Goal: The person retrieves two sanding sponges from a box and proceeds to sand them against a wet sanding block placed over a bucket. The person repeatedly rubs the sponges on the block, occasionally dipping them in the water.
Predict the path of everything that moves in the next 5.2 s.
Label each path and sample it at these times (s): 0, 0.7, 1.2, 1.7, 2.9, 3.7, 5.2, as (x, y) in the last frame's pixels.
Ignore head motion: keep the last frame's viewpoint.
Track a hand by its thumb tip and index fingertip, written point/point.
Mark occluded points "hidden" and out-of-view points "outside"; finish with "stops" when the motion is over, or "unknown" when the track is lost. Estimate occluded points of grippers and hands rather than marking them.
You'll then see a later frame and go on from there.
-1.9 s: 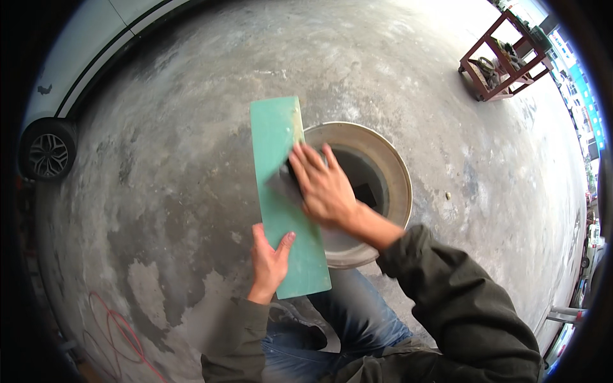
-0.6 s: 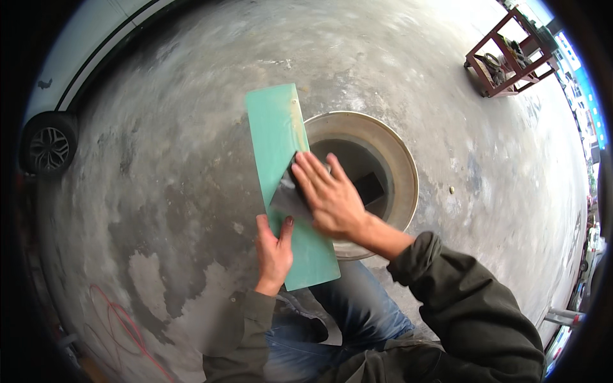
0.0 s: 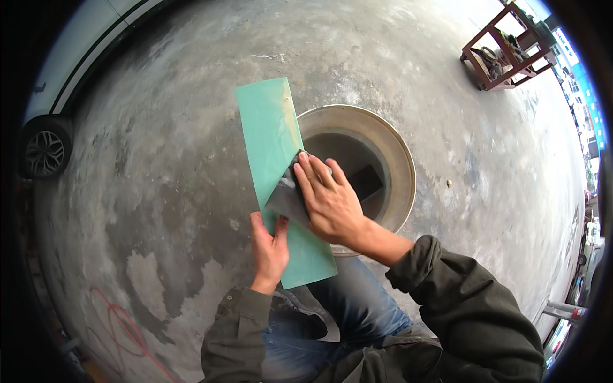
long green panel: (284, 184) (288, 192) (301, 195) (298, 213) (301, 212) stops
dark gray sandpaper sheet: (294, 191) (285, 183) (282, 133) (283, 176) (286, 163) (283, 153) (276, 171)
left hand: (284, 215)/(274, 214) (291, 227)/(281, 225) (307, 233)/(295, 229) (308, 255)/(298, 252) (308, 256)/(296, 254) (306, 255)/(297, 251) (308, 245)/(295, 243)
right hand: (307, 205)/(302, 163) (302, 195)/(291, 149) (289, 149)/(294, 103) (298, 190)/(292, 144) (279, 182)/(297, 127) (298, 177)/(293, 129) (289, 179)/(283, 142)

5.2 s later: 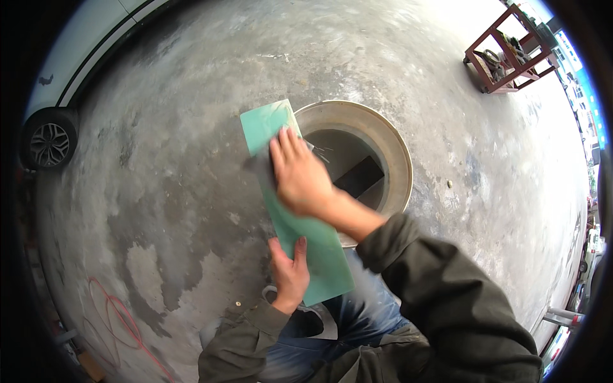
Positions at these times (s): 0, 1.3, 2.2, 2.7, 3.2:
dark gray sandpaper sheet: (272, 167) (296, 200) (280, 137) (282, 179) (346, 180)
left hand: (302, 240)/(290, 238) (299, 244)/(287, 241) (304, 242)/(292, 241) (294, 246)/(285, 244) (283, 234)/(275, 234)
right hand: (284, 175)/(278, 139) (311, 211)/(301, 169) (295, 158)/(293, 116) (295, 191)/(289, 150) (346, 183)/(345, 155)

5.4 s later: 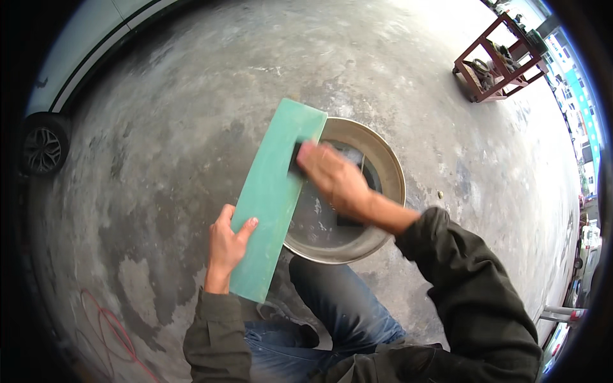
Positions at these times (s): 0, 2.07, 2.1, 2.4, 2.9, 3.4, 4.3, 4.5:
dark gray sandpaper sheet: (324, 162) (343, 156) (336, 167) (331, 169) (346, 155) (351, 151) (343, 128) (309, 194)
right hand: (320, 180)/(302, 155) (330, 166)/(320, 137) (325, 176)/(313, 147) (323, 178)/(304, 155) (334, 167)/(320, 143) (338, 158)/(323, 135) (331, 137)/(324, 110) (301, 210)/(282, 187)

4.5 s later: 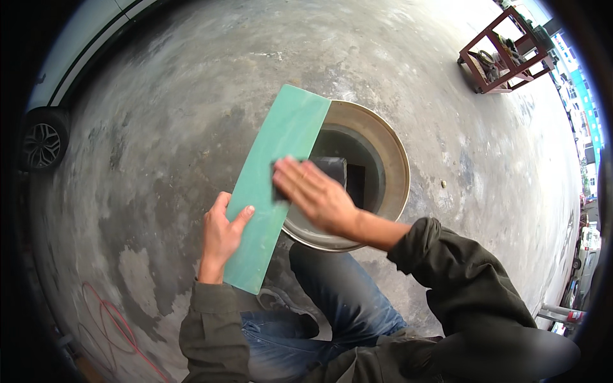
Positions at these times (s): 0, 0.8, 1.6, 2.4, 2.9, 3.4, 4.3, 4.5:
long green panel: (270, 184) (273, 183) (270, 167) (202, 153) (226, 158) (230, 164) (286, 173) (286, 175)
dark gray sandpaper sheet: (309, 179) (329, 128) (313, 157) (319, 166) (341, 127) (317, 185) (310, 182) (314, 136)
left hand: (251, 208)/(239, 206) (247, 194)/(242, 203) (244, 199)/(245, 212) (198, 166)/(194, 156) (150, 218)/(156, 205) (221, 239)/(213, 214) (270, 254)/(267, 238) (273, 253)/(270, 238)
right hand: (301, 196)/(281, 171) (326, 142)/(303, 117) (308, 170)/(281, 154) (305, 135)/(296, 140) (323, 101)/(323, 110) (318, 189)/(314, 186) (300, 200)/(277, 181) (292, 164)/(283, 127)

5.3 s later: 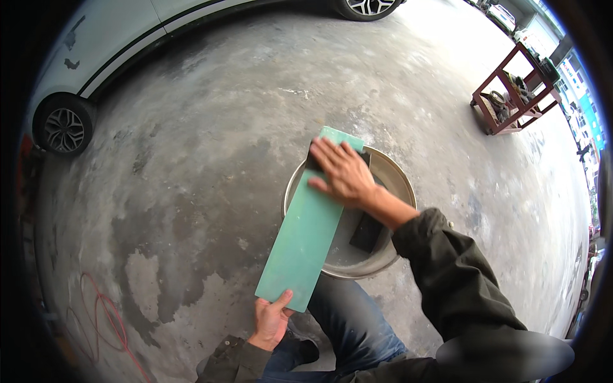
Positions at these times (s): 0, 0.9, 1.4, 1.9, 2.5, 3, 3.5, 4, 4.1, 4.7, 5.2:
long green panel: (309, 218) (310, 217) (307, 216) (306, 218) (298, 217) (298, 208) (296, 208) (287, 207) (293, 206) (293, 199) (290, 194)
dark gray sandpaper sheet: (337, 161) (337, 144) (332, 163) (329, 155) (333, 148) (286, 237) (279, 235) (253, 249) (271, 229) (337, 145) (341, 168)
left hand: (289, 291)/(288, 279) (289, 291)/(287, 281) (286, 291)/(283, 278) (285, 289)/(283, 279) (265, 276)/(260, 261) (260, 271)/(257, 255) (260, 266)/(260, 250) (260, 277)/(254, 246) (264, 274)/(258, 242) (257, 265)/(252, 242) (245, 251)/(244, 240)
right hand: (310, 181)/(315, 146) (306, 154)/(324, 125) (309, 180)/(316, 143) (302, 171)/(320, 134) (297, 160)/(320, 127) (274, 289)/(258, 233) (277, 277)/(253, 231) (263, 288)/(228, 252) (272, 266)/(246, 224) (306, 156)/(323, 124) (313, 185)/(331, 147)

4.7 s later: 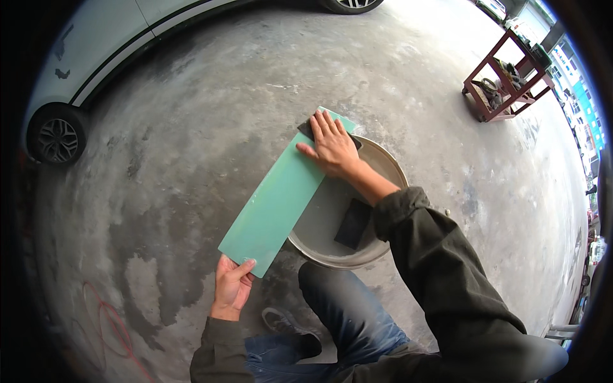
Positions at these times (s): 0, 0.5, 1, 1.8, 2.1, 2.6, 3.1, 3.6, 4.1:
long green panel: (284, 191) (282, 187) (280, 189) (282, 190) (283, 190) (284, 189) (280, 187) (281, 179) (310, 198)
dark gray sandpaper sheet: (327, 135) (332, 158) (315, 198) (345, 129) (284, 201) (293, 190) (357, 134) (338, 165) (306, 197)
left hand: (253, 260)/(246, 238) (240, 247)/(239, 236) (235, 246)/(234, 235) (239, 248)/(237, 237) (214, 235)/(237, 224) (231, 237)/(237, 228) (245, 247)/(215, 224) (244, 253)/(243, 223) (259, 242)/(254, 233)
right hand: (297, 148)/(312, 115) (304, 177)/(320, 137) (314, 206)/(296, 179) (315, 133)/(341, 107) (268, 245)/(260, 189) (287, 209)/(277, 181) (350, 143)/(355, 125) (328, 180)/(326, 156) (290, 225)/(278, 192)

